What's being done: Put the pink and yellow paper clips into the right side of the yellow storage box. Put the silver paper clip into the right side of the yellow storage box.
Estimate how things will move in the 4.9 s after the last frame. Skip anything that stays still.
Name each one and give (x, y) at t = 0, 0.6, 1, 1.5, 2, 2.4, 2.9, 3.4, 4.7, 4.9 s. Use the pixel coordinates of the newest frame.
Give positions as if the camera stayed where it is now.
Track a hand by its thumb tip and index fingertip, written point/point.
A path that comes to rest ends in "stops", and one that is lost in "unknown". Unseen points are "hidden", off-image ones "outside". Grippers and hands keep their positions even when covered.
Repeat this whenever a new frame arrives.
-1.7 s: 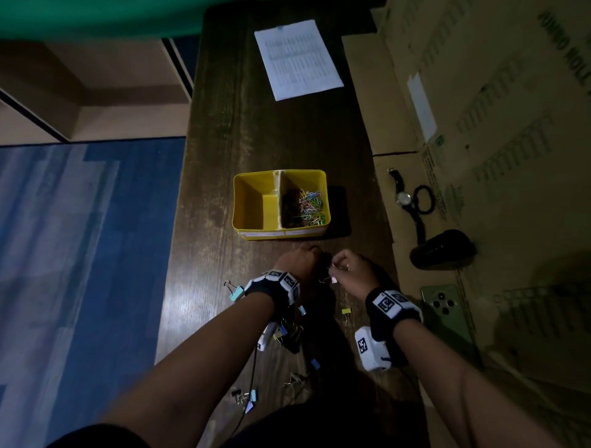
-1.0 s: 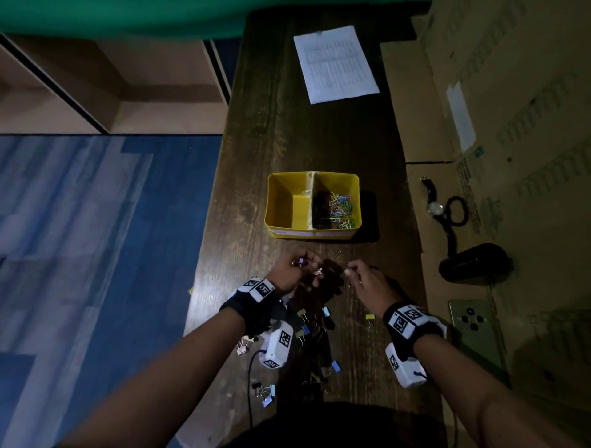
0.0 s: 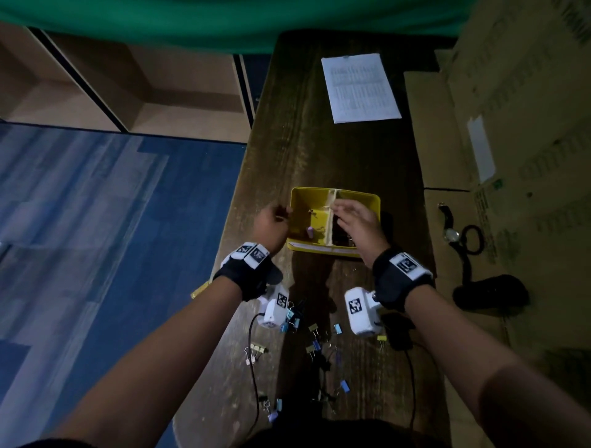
yellow binder clip: (381, 338) (381, 338) (381, 338) (378, 345) (336, 231) hidden hidden hidden hidden hidden
left hand: (286, 220)/(293, 213) (292, 315)/(296, 296) (307, 311)/(310, 299) (340, 334)/(337, 315) (316, 229)/(310, 227) (303, 217)/(305, 214) (274, 326)/(280, 297) (272, 309)/(270, 295) (312, 220)/(309, 211) (294, 218)/(294, 209)
right hand: (338, 209)/(331, 203) (374, 321)/(369, 316) (398, 329)/(386, 335) (373, 344)/(378, 339) (340, 235)/(332, 227) (325, 226)/(316, 219) (309, 333)/(317, 324) (306, 325)/(302, 325) (318, 227)/(311, 227) (318, 211)/(310, 208)

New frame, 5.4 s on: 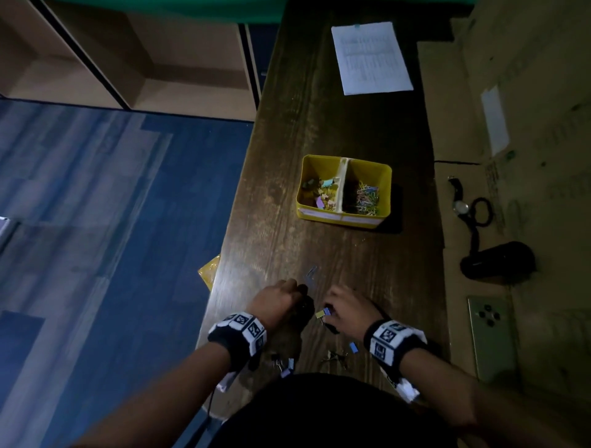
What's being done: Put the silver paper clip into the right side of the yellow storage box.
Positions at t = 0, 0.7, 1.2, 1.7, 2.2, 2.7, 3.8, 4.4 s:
yellow binder clip: (319, 314) (319, 314) (317, 278) (315, 241) hidden hidden hidden hidden
left hand: (299, 313)/(297, 303) (317, 316)/(316, 304) (334, 336)/(324, 321) (313, 247)/(307, 240) (312, 198)/(315, 176) (270, 318)/(274, 303) (285, 338)/(289, 342) (304, 353)/(295, 339)
right hand: (322, 312)/(323, 303) (329, 310)/(327, 300) (346, 293)/(335, 296) (325, 310)/(320, 302) (323, 197)/(326, 176) (323, 327)/(316, 322) (357, 360)/(349, 348) (345, 347)/(350, 338)

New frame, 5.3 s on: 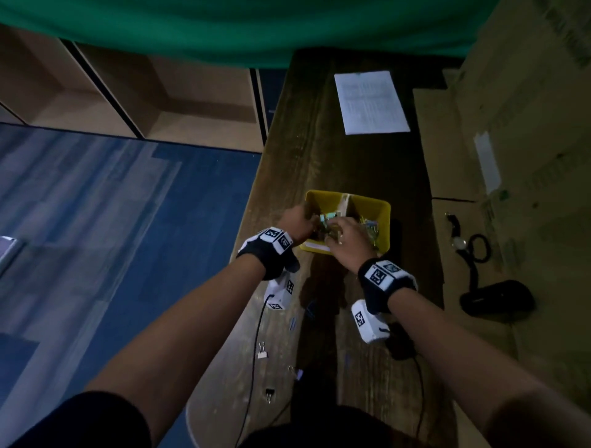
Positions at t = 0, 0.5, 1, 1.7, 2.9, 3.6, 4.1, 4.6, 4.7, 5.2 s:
black binder clip: (270, 394) (270, 394) (270, 394) (297, 357) hidden hidden hidden hidden hidden hidden
left hand: (317, 218)/(314, 215) (264, 359)/(267, 346) (247, 374)/(244, 367) (278, 311)/(282, 305) (291, 335)/(292, 327) (292, 320)/(288, 318) (293, 323)/(294, 314) (303, 303)/(297, 302) (308, 293)/(304, 291) (317, 303)/(310, 294)
right hand: (328, 237)/(328, 223) (302, 387)/(293, 377) (290, 396)/(283, 389) (296, 362)/(294, 354) (350, 364)/(342, 356) (355, 360)/(339, 347) (366, 284)/(360, 284) (364, 290)/(367, 291) (365, 301)/(367, 297) (365, 322)/(356, 319)

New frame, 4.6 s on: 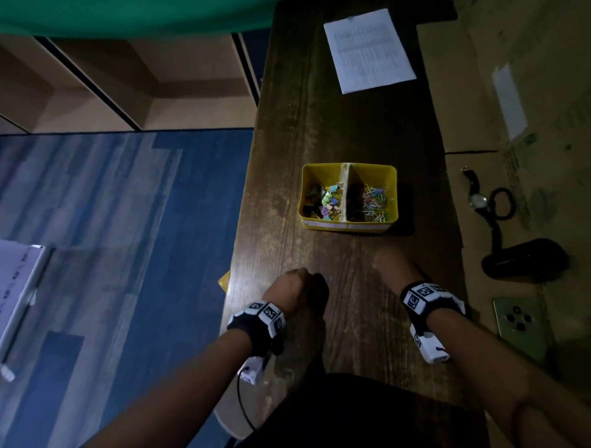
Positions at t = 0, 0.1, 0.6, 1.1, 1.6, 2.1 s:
left hand: (312, 285)/(306, 284) (315, 274)/(311, 272) (326, 282)/(319, 274) (318, 275)/(312, 267) (302, 288)/(303, 291) (340, 241)/(351, 237)
right hand: (375, 264)/(378, 265) (378, 274)/(380, 270) (378, 297)/(368, 294) (321, 295)/(321, 284) (341, 292)/(341, 290) (395, 193)/(386, 178)

